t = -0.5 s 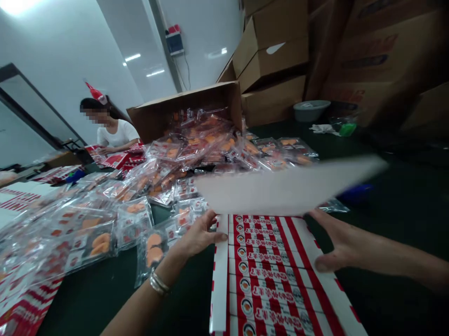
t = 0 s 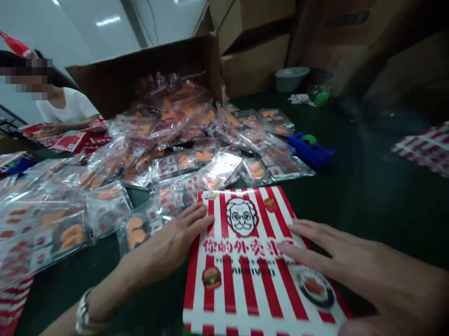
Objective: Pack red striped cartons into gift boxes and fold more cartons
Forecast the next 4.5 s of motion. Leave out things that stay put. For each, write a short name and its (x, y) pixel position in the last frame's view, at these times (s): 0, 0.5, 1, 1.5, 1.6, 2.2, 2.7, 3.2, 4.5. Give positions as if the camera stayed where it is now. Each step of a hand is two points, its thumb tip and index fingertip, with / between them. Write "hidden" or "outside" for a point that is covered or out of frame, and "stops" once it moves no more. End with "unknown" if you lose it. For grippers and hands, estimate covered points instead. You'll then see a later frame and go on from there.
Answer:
filled red striped gift box: (256, 261) (246, 275) (245, 246) (244, 250) (243, 246) (244, 259) (246, 259) (245, 259) (245, 264)
left hand: (198, 241)/(215, 218) (194, 328)/(218, 275) (227, 275)/(238, 250) (233, 281)/(242, 258) (233, 277)/(241, 254) (232, 274)/(240, 256) (233, 282)/(239, 259) (233, 284)/(239, 261) (195, 288)/(213, 272)
right hand: outside/(281, 253) (288, 288)/(267, 258) (277, 268)/(261, 241) (271, 275)/(262, 253) (272, 275)/(263, 256) (278, 288)/(265, 263) (310, 295)/(298, 271) (323, 287)/(316, 283) (266, 284)/(251, 267)

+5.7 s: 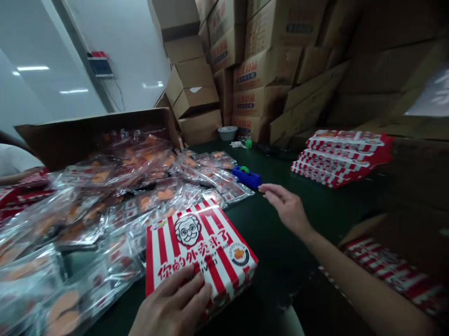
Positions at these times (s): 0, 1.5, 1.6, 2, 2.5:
strip of clear tape: hidden (266, 185) (261, 189) (253, 205) (202, 302)
right hand: (262, 197)/(257, 190) (263, 182)/(262, 184) (260, 182)/(261, 184) (266, 221)/(258, 214) (239, 335)/(214, 302)

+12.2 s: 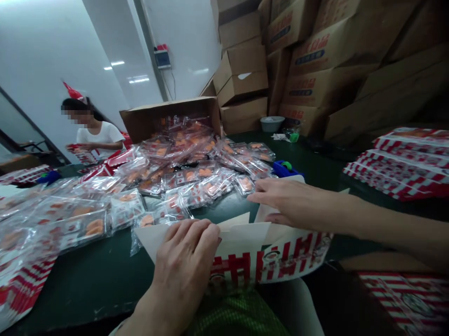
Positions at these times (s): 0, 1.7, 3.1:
foldable red striped gift box blank: (246, 250) (239, 224) (251, 238)
left hand: (213, 238)/(218, 232) (217, 266)/(221, 227) (208, 252)/(213, 231)

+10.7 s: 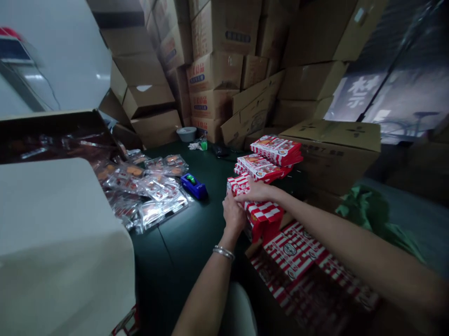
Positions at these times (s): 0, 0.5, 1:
bunch of red striped cartons: (254, 207) (244, 200) (227, 214)
left hand: (243, 201)/(235, 189) (231, 203)/(220, 181) (222, 231)/(206, 194)
right hand: (237, 197)/(244, 181) (257, 193)/(256, 167) (249, 229)/(237, 192)

